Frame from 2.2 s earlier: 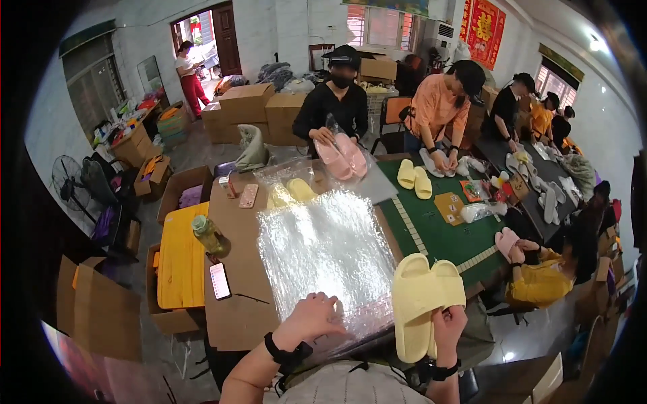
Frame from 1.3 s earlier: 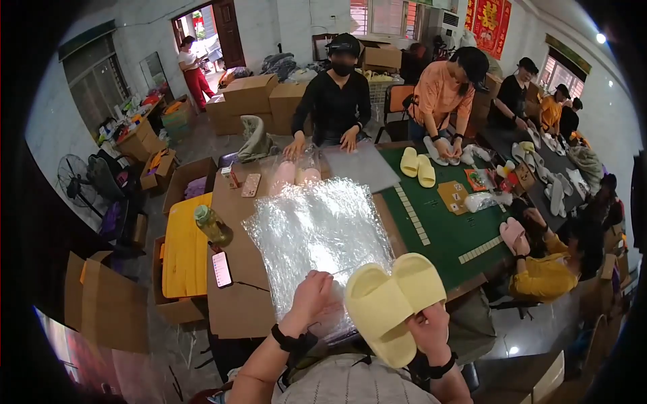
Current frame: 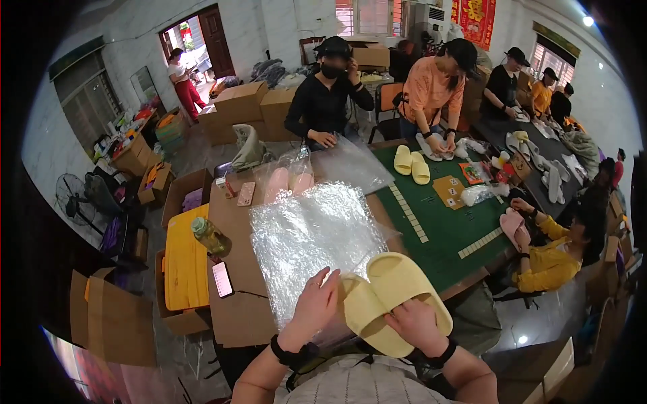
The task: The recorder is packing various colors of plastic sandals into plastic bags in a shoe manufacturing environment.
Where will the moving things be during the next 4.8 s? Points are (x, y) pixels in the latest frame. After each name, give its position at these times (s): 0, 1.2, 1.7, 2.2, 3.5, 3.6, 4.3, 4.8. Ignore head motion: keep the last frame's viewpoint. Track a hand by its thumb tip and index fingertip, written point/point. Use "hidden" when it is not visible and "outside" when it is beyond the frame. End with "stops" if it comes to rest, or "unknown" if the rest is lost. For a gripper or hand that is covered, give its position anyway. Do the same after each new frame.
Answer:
pair of yellow sandals: (394, 303) (314, 251) (320, 250) (319, 250) (323, 254) stops
left hand: (336, 290)/(338, 271) (338, 322)/(342, 299) (315, 282)/(303, 260) (317, 304)/(310, 275) (289, 330)/(287, 314) (289, 330)/(286, 314) (283, 311)/(283, 310) (296, 322)/(296, 322)
right hand: (386, 317)/(394, 312) (313, 264)/(323, 250) (341, 274)/(340, 257) (341, 284)/(343, 257) (394, 289)/(386, 280) (394, 288)/(387, 279) (396, 273)/(394, 271) (396, 291)/(394, 289)

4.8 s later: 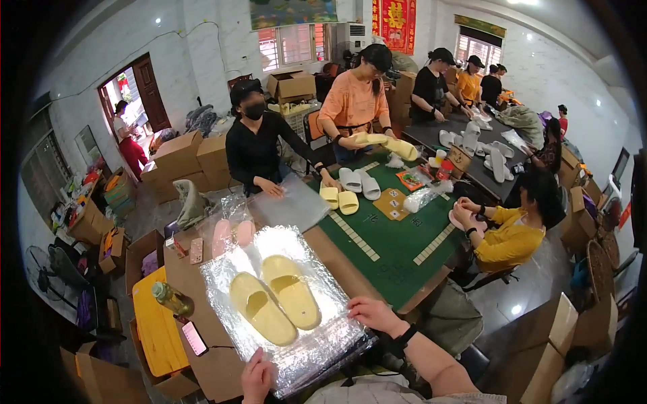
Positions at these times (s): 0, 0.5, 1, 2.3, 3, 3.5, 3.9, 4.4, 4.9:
left hand: (269, 365)/(268, 365) (279, 362)/(271, 357) (287, 360)/(265, 338) stops
right hand: (354, 317)/(351, 316) (320, 317)/(313, 306) (301, 332)/(299, 304) (273, 309)/(290, 298) stops

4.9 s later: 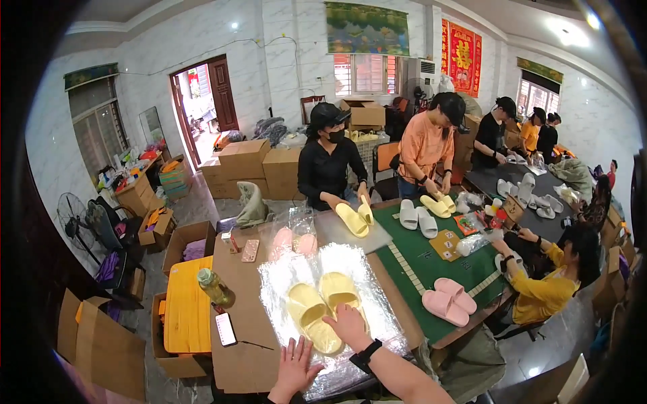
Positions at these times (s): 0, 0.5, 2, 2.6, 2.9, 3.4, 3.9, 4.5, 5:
pair of yellow sandals: (327, 310) (327, 310) (325, 309) (328, 309) (329, 308) (334, 305) (324, 327) (323, 320) (342, 301)
clear plastic bag: (330, 310) (330, 310) (328, 309) (328, 309) (330, 309) (333, 306) (324, 325) (326, 319) (347, 302)
right hand: (323, 318)/(340, 311) (323, 318)/(340, 312) (322, 310)/(329, 305) (325, 306)/(332, 304) (327, 307)/(335, 306) (333, 302)/(340, 302) (325, 326)/(332, 325) (321, 319)/(328, 318) (346, 302)/(353, 302)

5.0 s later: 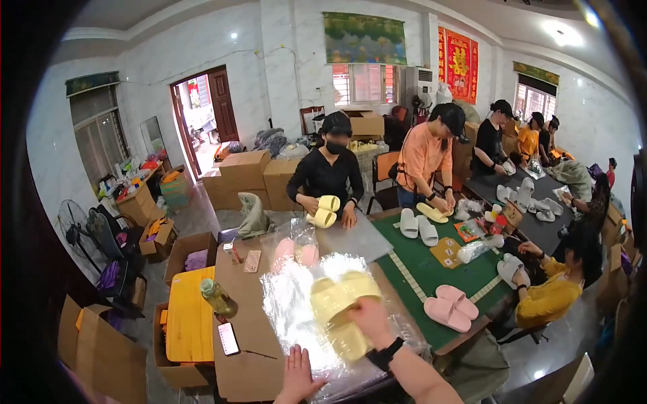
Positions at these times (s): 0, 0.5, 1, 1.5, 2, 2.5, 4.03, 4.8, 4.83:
pair of yellow sandals: (346, 310) (343, 321) (460, 339) (464, 374) hidden hidden hidden hidden hidden
clear plastic bag: (351, 311) (347, 321) (456, 347) (458, 378) hidden hidden hidden hidden hidden
pair of pink sandals: (451, 308) (451, 308) (451, 308) (451, 308) (446, 310) (449, 320) (422, 341) (399, 358) (399, 358)
left hand: (328, 377)/(303, 351) (331, 381)/(302, 353) (324, 380)/(297, 350) (318, 382)/(296, 352) (322, 385)/(295, 356) (330, 379)/(305, 350) (339, 342)/(333, 341) (352, 345)/(342, 347) (354, 346)/(343, 347)
right hand: (350, 311)/(356, 310) (342, 320)/(349, 320) (468, 339)/(469, 343) (471, 370)/(475, 372) (449, 311)/(455, 308) (455, 320)/(455, 317) (442, 351)/(439, 342) (405, 369)/(411, 364) (405, 369)/(410, 364)

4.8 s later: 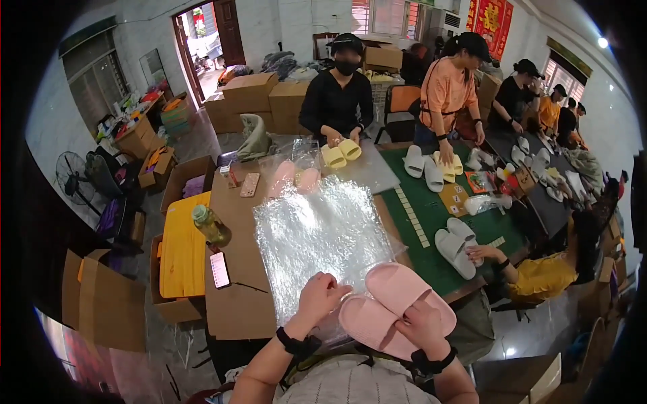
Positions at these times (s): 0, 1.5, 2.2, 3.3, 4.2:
pair of pink sandals: (394, 310) (337, 287) (316, 249) (316, 249) (323, 255)
left hand: (347, 288)/(335, 288) (363, 308)/(367, 299) (310, 318)/(307, 304) (290, 323)/(288, 320) (276, 306)/(279, 307)
right hand: (397, 322)/(404, 318) (356, 294)/(357, 290) (363, 349)/(354, 340) (390, 293)/(392, 291) (398, 271)/(397, 276)

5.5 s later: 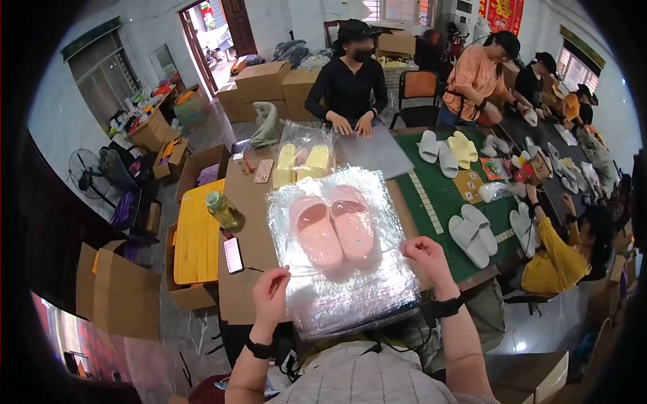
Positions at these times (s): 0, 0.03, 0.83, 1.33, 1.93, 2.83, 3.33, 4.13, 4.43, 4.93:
pair of pink sandals: (333, 226) (332, 227) (330, 234) (330, 234) (329, 235) (330, 233) (401, 230) (464, 335) hidden hidden
clear plastic bag: (338, 232) (337, 233) (335, 239) (335, 239) (335, 238) (337, 236) (405, 238) (457, 341) hidden hidden
pair of white sandals: (472, 235) (472, 235) (472, 235) (472, 235) (472, 235) (472, 235) (472, 235) (472, 235) (472, 235) (460, 242)
left hand: (288, 280)/(287, 271) (288, 281)/(287, 273) (323, 294)/(301, 267) (324, 297)/(302, 270) unknown
right hand: (409, 247)/(406, 247) (408, 247)/(406, 247) (344, 266)/(356, 235) (348, 268)/(357, 239) (325, 234)/(335, 234) (327, 230)/(335, 231) (402, 223)/(408, 229) (471, 325)/(474, 331) (478, 274)/(482, 273) (458, 247)/(461, 244)

